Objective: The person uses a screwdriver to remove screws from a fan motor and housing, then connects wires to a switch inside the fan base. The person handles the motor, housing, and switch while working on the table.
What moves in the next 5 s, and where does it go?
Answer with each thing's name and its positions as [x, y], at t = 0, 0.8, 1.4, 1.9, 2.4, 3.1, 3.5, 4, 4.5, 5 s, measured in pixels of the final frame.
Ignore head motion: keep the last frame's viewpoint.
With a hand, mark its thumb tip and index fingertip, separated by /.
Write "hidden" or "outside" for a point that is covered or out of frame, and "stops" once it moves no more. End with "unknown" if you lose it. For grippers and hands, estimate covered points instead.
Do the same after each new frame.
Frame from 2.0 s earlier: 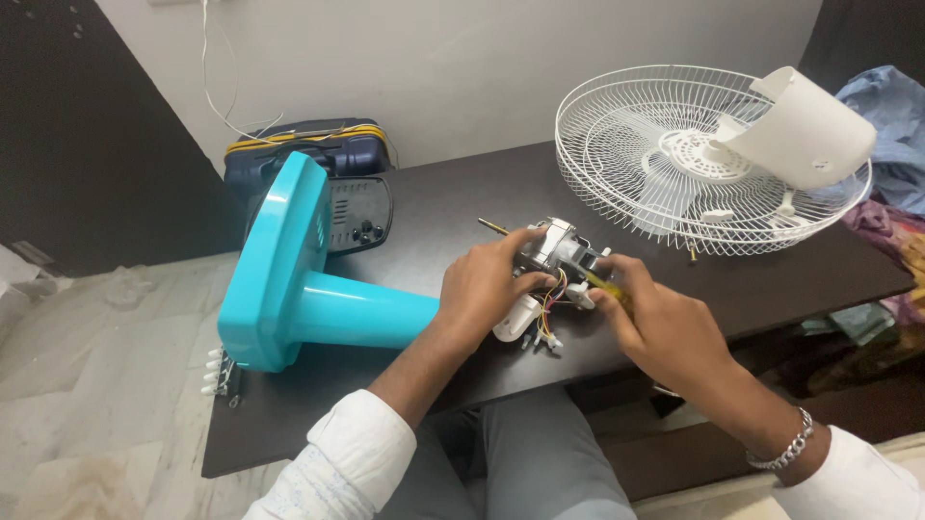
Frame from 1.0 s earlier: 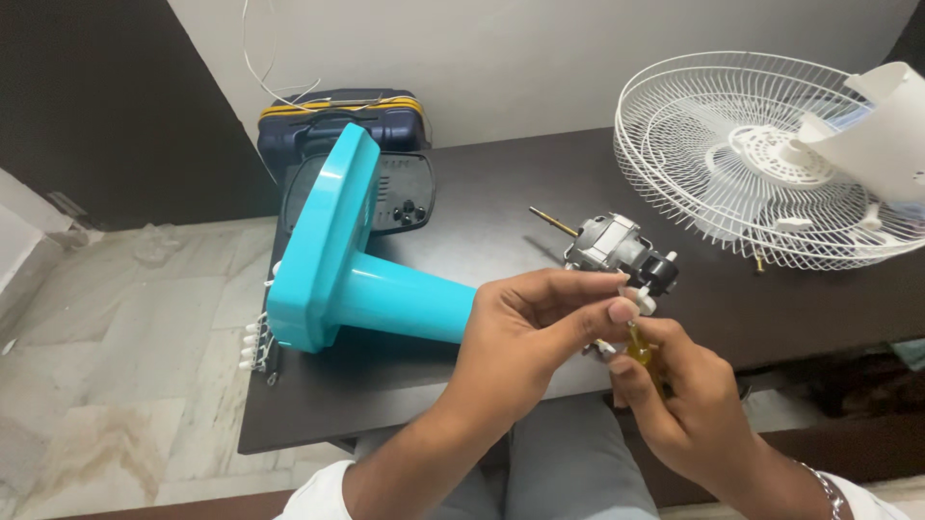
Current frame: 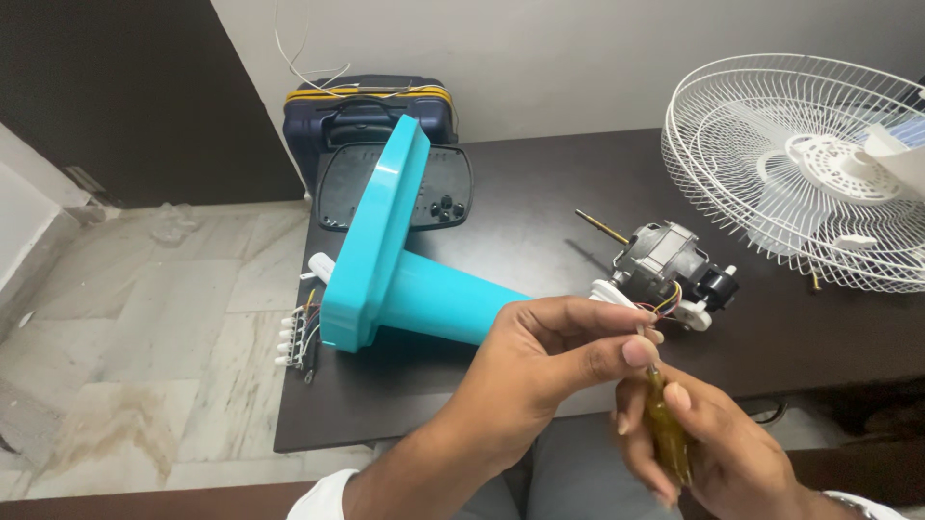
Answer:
yellow-handled screwdriver: [661, 409] [587, 370] [606, 376] [744, 308] [746, 267] [741, 244] [763, 256] [736, 286] stops
metal fan motor with white bracket: [663, 259] [663, 259] [663, 259] [663, 259] [659, 257] [654, 239] stops
turquoise fan base: [390, 263] [390, 263] [390, 263] [390, 263] [390, 263] [410, 290] [423, 303] [413, 281] [442, 271] [442, 271]
left hand: [630, 352]/[643, 324] [564, 299]/[574, 269] [615, 330]/[612, 306] [551, 299]/[553, 266] [382, 241]/[359, 193] [419, 302]/[402, 254] [461, 332]/[448, 274] [563, 371]/[570, 302] [647, 349]/[639, 226] [657, 317]/[691, 232]
right hand: [684, 384]/[624, 426] [593, 337]/[564, 377] [616, 358]/[581, 398] [712, 307]/[709, 318] [686, 291]/[718, 268] [698, 255]/[728, 256] [710, 261]/[737, 257] [689, 304]/[715, 300] [696, 299]/[718, 298] [699, 296]/[710, 290]

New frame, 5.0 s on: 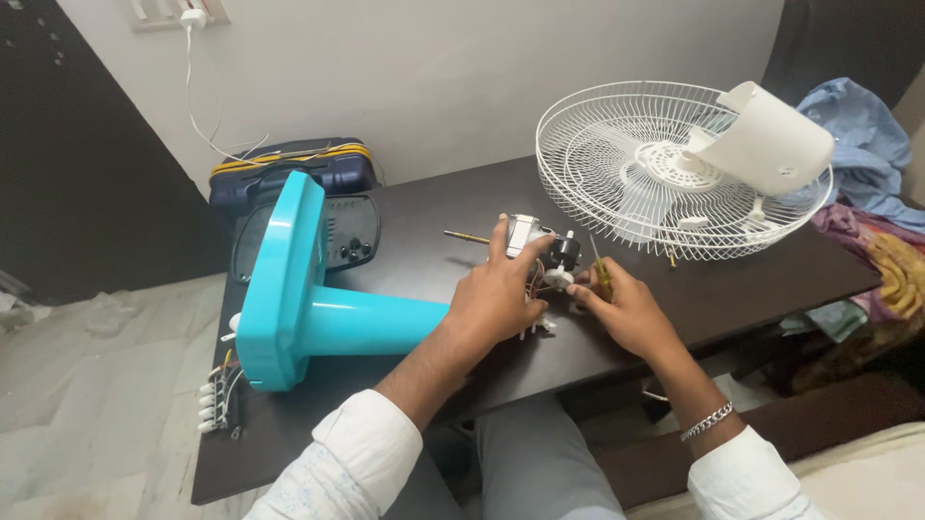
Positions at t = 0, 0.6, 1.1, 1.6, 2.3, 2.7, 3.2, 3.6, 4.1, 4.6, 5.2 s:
yellow-handled screwdriver: [603, 274] [619, 266] [616, 346] [605, 332] [604, 324] [604, 309] [598, 288] [596, 288] [618, 302] [626, 272] [583, 247]
metal fan motor with white bracket: [529, 246] [531, 250] [533, 254] [533, 252] [533, 252] [531, 251] [527, 253] [526, 254] [531, 254] [533, 258] [512, 262]
left hand: [539, 311]/[549, 235] [556, 279]/[542, 224] [562, 266]/[539, 225] [564, 264]/[539, 225] [570, 266]/[539, 227] [573, 263]/[537, 223] [568, 256]/[528, 221] [569, 257]/[527, 222] [561, 282]/[538, 226] [558, 303]/[525, 222] [308, 319]/[241, 254]
right hand: [575, 288]/[586, 282] [596, 269]/[604, 274] [616, 322]/[586, 328] [603, 311]/[580, 314] [603, 305]/[585, 309] [605, 292]/[580, 295] [597, 285]/[574, 295] [594, 290]/[573, 298] [612, 285]/[602, 303] [605, 271]/[609, 288] [554, 256]/[582, 250]

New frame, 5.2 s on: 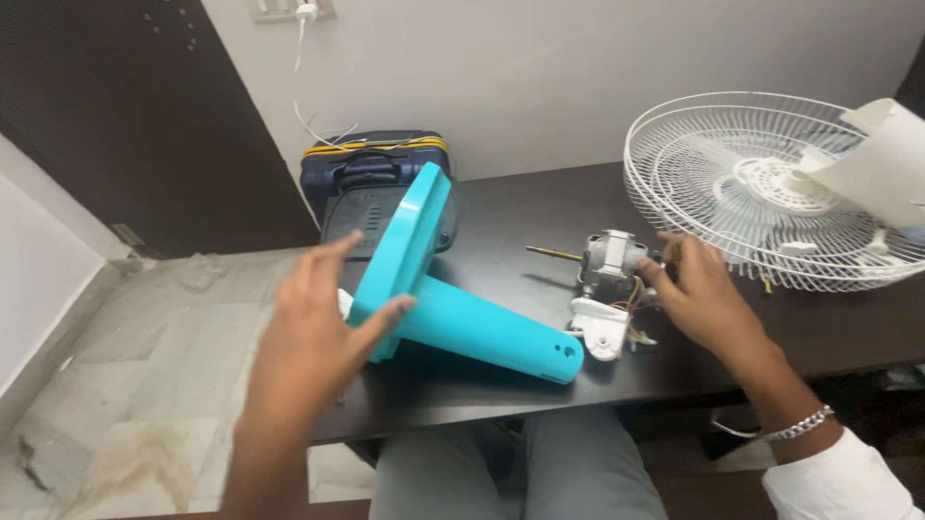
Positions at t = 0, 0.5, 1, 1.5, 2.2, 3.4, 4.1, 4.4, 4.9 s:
yellow-handled screwdriver: [673, 257] [747, 270] [711, 322] [684, 332] [674, 311] [676, 299] [662, 287] stops
metal fan motor with white bracket: [613, 263] [612, 255] [621, 254] [612, 251] [603, 244] stops
left hand: [406, 296]/[351, 229] [493, 332]/[463, 262] [653, 308]/[663, 245] [648, 272]/[650, 227] [639, 255]/[629, 213] [639, 259]/[617, 216] [637, 253]/[613, 213] [636, 257]/[613, 216] [634, 261]/[614, 215]
right hand: [640, 263]/[671, 260] [712, 277]/[730, 269] [704, 306]/[676, 307] [688, 312]/[649, 318] [676, 294]/[637, 301] [671, 284]/[648, 292] [661, 284]/[663, 293] [655, 286]/[645, 300] [655, 283]/[632, 291]

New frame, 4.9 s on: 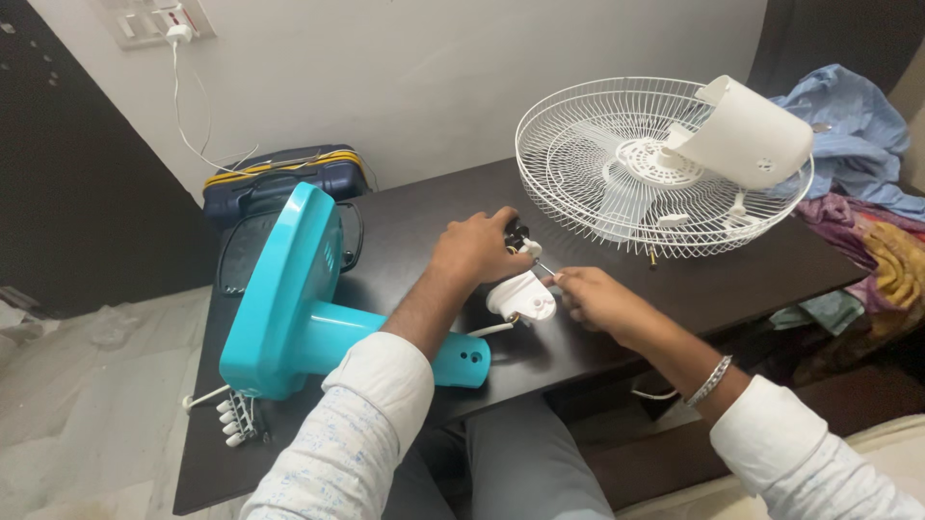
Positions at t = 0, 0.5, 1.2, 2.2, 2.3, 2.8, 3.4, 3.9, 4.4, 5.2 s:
right hand: [558, 276]/[541, 286] [558, 283]/[565, 284] [561, 281]/[542, 278] [549, 287]/[546, 285] [553, 276]/[538, 279] [557, 279]/[554, 277] [548, 282]/[551, 284] [551, 284]/[556, 275] [548, 279]/[552, 286] [555, 291]/[581, 304]

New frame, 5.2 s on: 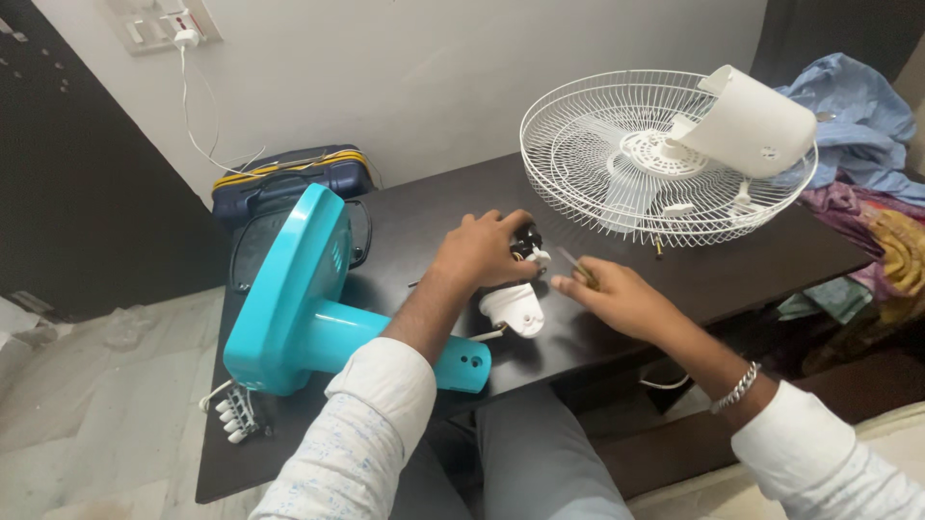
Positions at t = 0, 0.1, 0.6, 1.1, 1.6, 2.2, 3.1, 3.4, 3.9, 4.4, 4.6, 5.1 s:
metal fan motor with white bracket: [504, 251] [506, 253] [514, 258] [520, 256] [529, 266] [518, 268] [497, 265] [491, 247] [475, 228] [474, 229] [480, 224] [480, 215]
turquoise fan base: [309, 313] [309, 313] [309, 313] [309, 313] [309, 313] [309, 313] [328, 323] [350, 333] [367, 319] stops
white knotted power cord: [205, 400] [205, 400] [205, 400] [205, 400] [205, 400] [205, 400] [205, 400] [205, 400] [215, 408] [222, 414] [226, 419] [197, 422]
left hand: [537, 270]/[529, 220] [534, 275]/[535, 222] [547, 285]/[547, 225] [541, 279]/[542, 229] [557, 297]/[553, 217] [442, 253]/[419, 162] [293, 402]/[286, 369] [337, 432]/[313, 408] [294, 415]/[288, 370] [226, 431]/[245, 391] [233, 429]/[261, 417] [207, 464]/[203, 437]
right hand: [558, 284]/[584, 297] [560, 299]/[591, 286] [544, 301]/[560, 289] [541, 306]/[566, 289] [543, 315]/[551, 256] [561, 312]/[573, 272] [512, 322]/[517, 259] [512, 295]/[506, 233] [503, 265]/[488, 213] [483, 266]/[504, 205] [482, 266]/[513, 202] [499, 254]/[503, 185]

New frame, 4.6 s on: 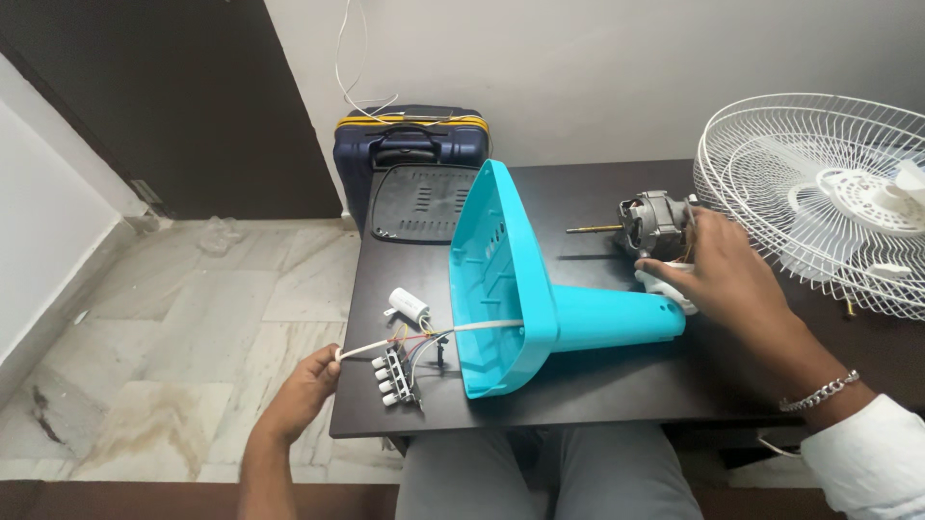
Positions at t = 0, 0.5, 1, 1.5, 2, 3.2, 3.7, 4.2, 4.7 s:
yellow-handled screwdriver: hidden hidden hidden hidden [701, 283] [829, 302] [812, 288] [800, 239] [805, 223]
metal fan motor with white bracket: [656, 227] [649, 216] [625, 190] [615, 183] [627, 185] [622, 181] [617, 173] [571, 188] [563, 200]
turquoise fan base: [530, 295] [530, 295] [583, 282] [596, 272] [594, 268] [666, 283] [660, 270] [664, 252] [667, 262]
switch block with white buttons: [395, 376] [395, 376] [532, 390] [574, 387] [718, 352] stops
white knotted power cord: [340, 355] [372, 361] [489, 355] [553, 366] [501, 292] [664, 406] stops
left hand: [339, 365]/[359, 361] [353, 401]/[346, 371] [496, 396]/[490, 349] [554, 391]/[555, 351] [527, 316]/[498, 199] [560, 209]/[617, 153] [583, 188]/[605, 162] [551, 232]/[563, 168] [542, 253]/[560, 178]
right hand: [639, 271]/[691, 211] [653, 263]/[677, 189] [654, 221]/[636, 162] [645, 197]/[647, 156] [659, 319]/[679, 263] [758, 318]/[800, 285] [749, 294]/[798, 282] [747, 247]/[784, 227] [743, 251]/[784, 221]

